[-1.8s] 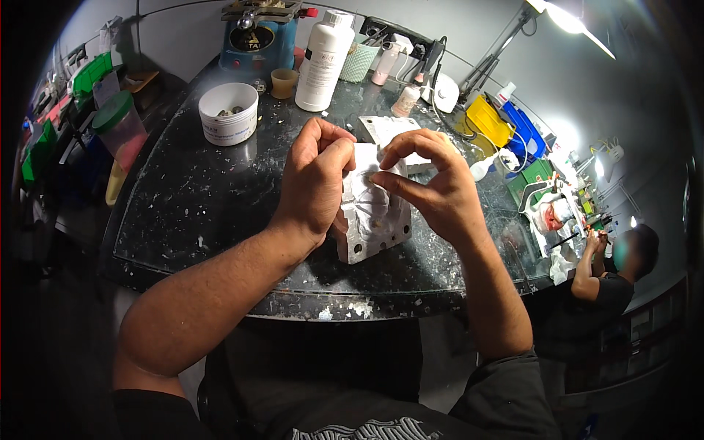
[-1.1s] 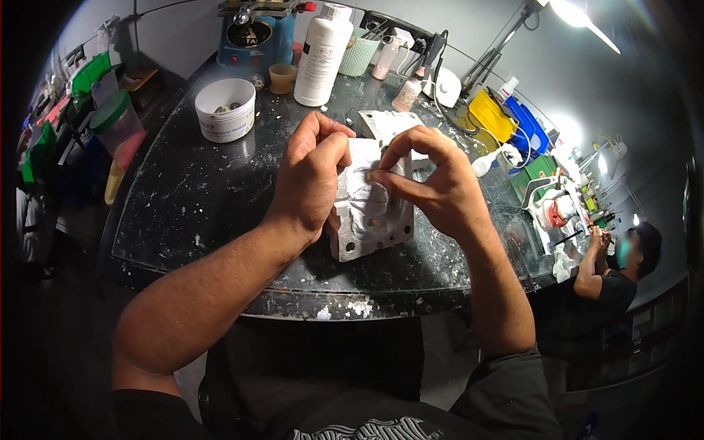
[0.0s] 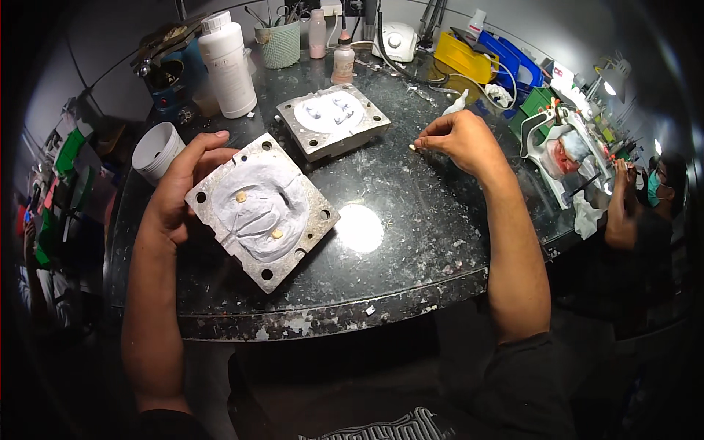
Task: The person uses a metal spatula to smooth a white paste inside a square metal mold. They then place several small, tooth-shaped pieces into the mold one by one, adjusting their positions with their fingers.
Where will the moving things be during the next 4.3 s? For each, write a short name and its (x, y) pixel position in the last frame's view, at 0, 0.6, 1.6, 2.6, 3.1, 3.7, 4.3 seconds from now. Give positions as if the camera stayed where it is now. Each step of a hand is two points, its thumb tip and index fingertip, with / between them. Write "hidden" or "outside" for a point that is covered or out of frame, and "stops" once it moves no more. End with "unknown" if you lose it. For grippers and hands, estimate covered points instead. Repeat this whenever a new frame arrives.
square metal mold half with white plaster cavity: (262, 211) (267, 214) (254, 225) (240, 213) (263, 195) stops
small cream artificial tooth: (414, 146) (390, 120) (387, 124) (403, 107) (411, 112) (447, 238) (442, 241)
left hand: (220, 130)/(238, 157) (241, 146)/(254, 163) (243, 146)/(250, 158) (228, 133)/(236, 154) (228, 122)/(237, 143) (226, 127)/(247, 125) (226, 125)/(249, 123)
right hand: (421, 144)/(426, 139) (397, 117)/(390, 115) (397, 125)/(389, 116) (411, 104)/(399, 99) (420, 114)/(413, 107) (459, 234)/(453, 222) (448, 246)/(446, 236)

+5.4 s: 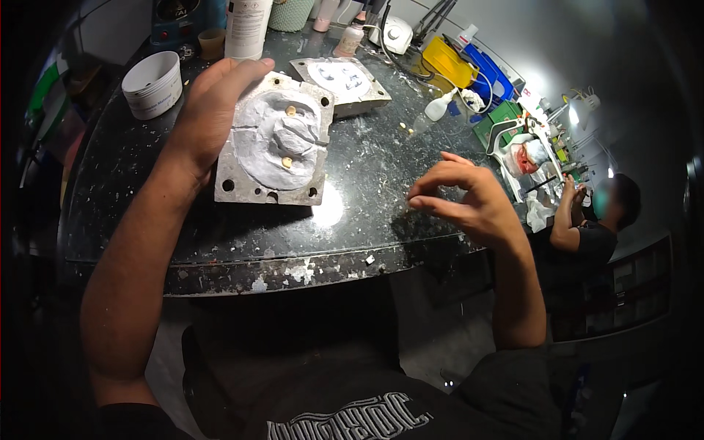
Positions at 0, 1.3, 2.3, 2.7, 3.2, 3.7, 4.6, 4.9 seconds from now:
square metal mold half with white plaster cavity: (276, 141) (293, 150) (297, 153) (290, 144) (275, 156) (274, 156) (312, 161) (317, 158)
small cream artificial tooth: (409, 199) (313, 116) (312, 119) (317, 114) (296, 127) (295, 131) (346, 150) (350, 163)
left hand: (264, 60)/(271, 74) (274, 66)/(257, 101) (280, 69)/(263, 101) (276, 63)/(263, 92) (268, 75)/(273, 95) (256, 77)/(273, 90) (308, 106)/(286, 103) (318, 123)/(285, 110)
right hand: (415, 205)/(413, 196) (325, 124)/(328, 113) (320, 118)/(319, 85) (335, 108)/(325, 78) (324, 106)/(312, 116) (319, 115)/(313, 119) (351, 156)/(328, 97) (358, 171)/(334, 106)

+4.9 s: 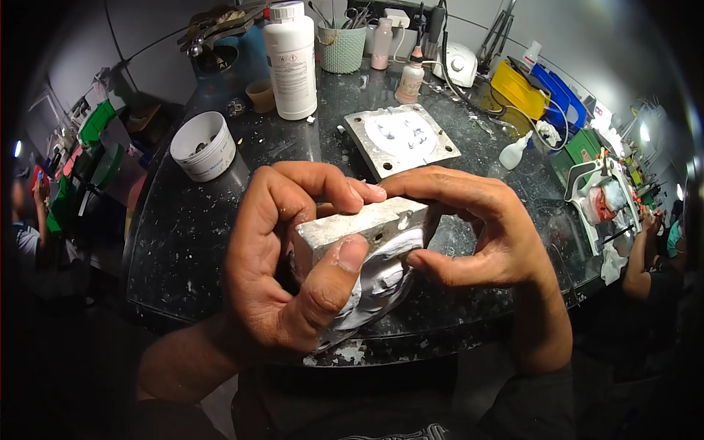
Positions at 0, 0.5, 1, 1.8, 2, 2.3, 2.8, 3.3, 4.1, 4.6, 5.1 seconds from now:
square metal mold half with white plaster cavity: (363, 267) (367, 269) (333, 245) (330, 233) (331, 231) (336, 232) (337, 232) (329, 227) (360, 240) (363, 249) (342, 231)
small cream artificial tooth: (406, 256) (405, 254) (367, 218) (351, 207) (352, 202) (358, 202) (360, 203) (356, 199) (381, 203) (386, 211) (371, 208)
left hand: (353, 249)/(319, 226) (350, 238)/(318, 222) (309, 158)/(311, 175) (325, 163)/(329, 164) (338, 177)/(323, 147) (330, 199)/(337, 189) (335, 208)/(346, 199) (309, 158)/(306, 163) (338, 186)/(335, 159) (343, 201)/(332, 179) (327, 169)/(332, 151)
right hand: (415, 264)/(388, 189) (413, 258)/(390, 188) (386, 220)/(374, 172) (383, 192)/(385, 210) (385, 190)/(382, 206) (386, 186)/(382, 203) (384, 187)/(381, 203) (386, 187)/(381, 201) (383, 206)/(373, 174) (381, 211)/(374, 176) (431, 154)/(420, 145)

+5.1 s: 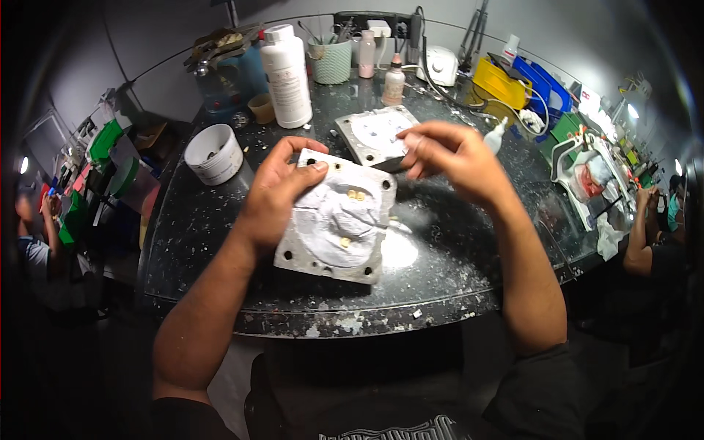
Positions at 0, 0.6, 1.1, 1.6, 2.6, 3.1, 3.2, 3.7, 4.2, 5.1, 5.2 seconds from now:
square metal mold half with white plaster cavity: (337, 218) (316, 234) (326, 235) (327, 236) (333, 236) stops
small cream artificial tooth: (360, 196) (339, 216) (356, 215) (360, 218) (363, 224) (362, 226) (361, 226) (362, 223) (362, 219) stops
small cream artificial tooth: (461, 174) (458, 175) (402, 151) (391, 163) (403, 151) (413, 136) (411, 137) (406, 140) (399, 147) (400, 148) (414, 138)
left hand: (319, 165)/(323, 151) (314, 173)/(335, 176) (319, 167)/(349, 167) (322, 172)/(350, 170) (323, 172)/(350, 160) (315, 173)/(344, 155) stops
right hand: (409, 145)/(401, 140) (462, 174)/(469, 171) (411, 152)/(401, 147) (400, 164)/(393, 156) (410, 149)/(400, 147) (420, 138)/(410, 130) (417, 139)/(407, 132) (414, 141)/(406, 136) (409, 144)/(396, 138) (411, 144)/(397, 141) (426, 134)/(411, 129)

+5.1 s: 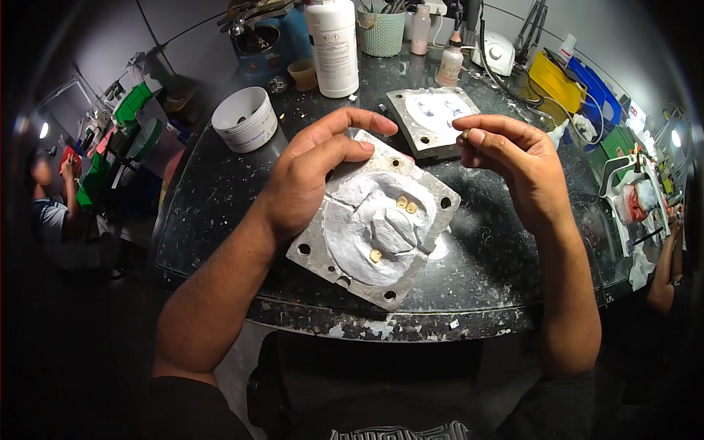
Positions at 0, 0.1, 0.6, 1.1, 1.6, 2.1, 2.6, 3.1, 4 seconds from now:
square metal mold half with white plaster cavity: (374, 222) (375, 219) (382, 199) (378, 195) (375, 193) (382, 199) (379, 200) (372, 204) (368, 214)
small cream artificial tooth: (411, 207) (411, 204) (407, 174) (403, 166) (400, 163) (408, 177) (399, 176) (397, 175) (389, 191)
small cream artificial tooth: (463, 133) (478, 125) (490, 113) (484, 115) (480, 120) (475, 119) (469, 127) (464, 133) (491, 104)
left hand: (365, 144)/(395, 130) (364, 143)/(393, 129) (331, 134)/(356, 105) (329, 131)/(352, 111) (328, 128)/(350, 116) (333, 134)/(356, 106) (328, 126)/(358, 111) (337, 131)/(366, 123) (306, 207)/(277, 252)
right hand: (475, 131)/(459, 125) (492, 123)/(474, 114) (501, 112)/(484, 105) (495, 114)/(484, 108) (491, 119)/(479, 109) (489, 118)/(478, 113) (480, 125)/(466, 121) (477, 127)/(462, 128) (500, 106)/(484, 108)

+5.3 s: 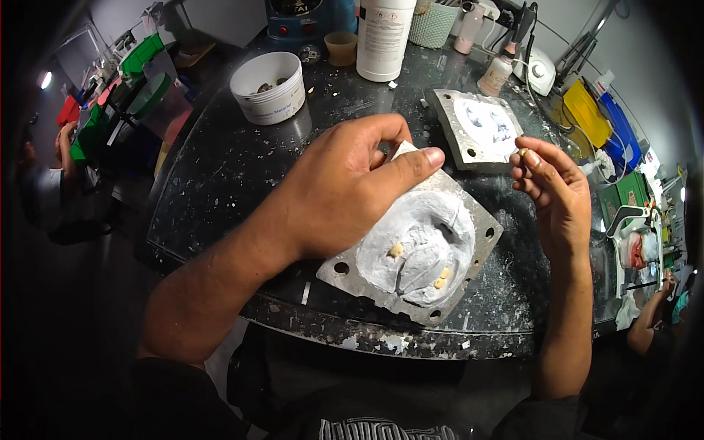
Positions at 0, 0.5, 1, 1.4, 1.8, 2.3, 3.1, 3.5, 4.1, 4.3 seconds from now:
square metal mold half with white plaster cavity: (412, 240) (415, 244) (418, 245) (416, 241) hidden hidden (406, 212) (398, 200) stops
small cream artificial tooth: (439, 283) (440, 288) (438, 288) (439, 282) hidden hidden (426, 242) (420, 227) stops
small cream artificial tooth: (523, 152) (516, 157) (518, 153) (524, 149) (521, 148) (525, 144) (568, 127) (523, 142) stops
right hand: (533, 154)/(518, 141) (532, 159)/(517, 146) (533, 157)/(519, 141) (539, 149)/(522, 139) (533, 149)/(518, 140) (534, 149)/(524, 147) (578, 131)/(562, 115) (537, 145)/(509, 128) (532, 149)/(509, 130) (532, 153)/(510, 132)

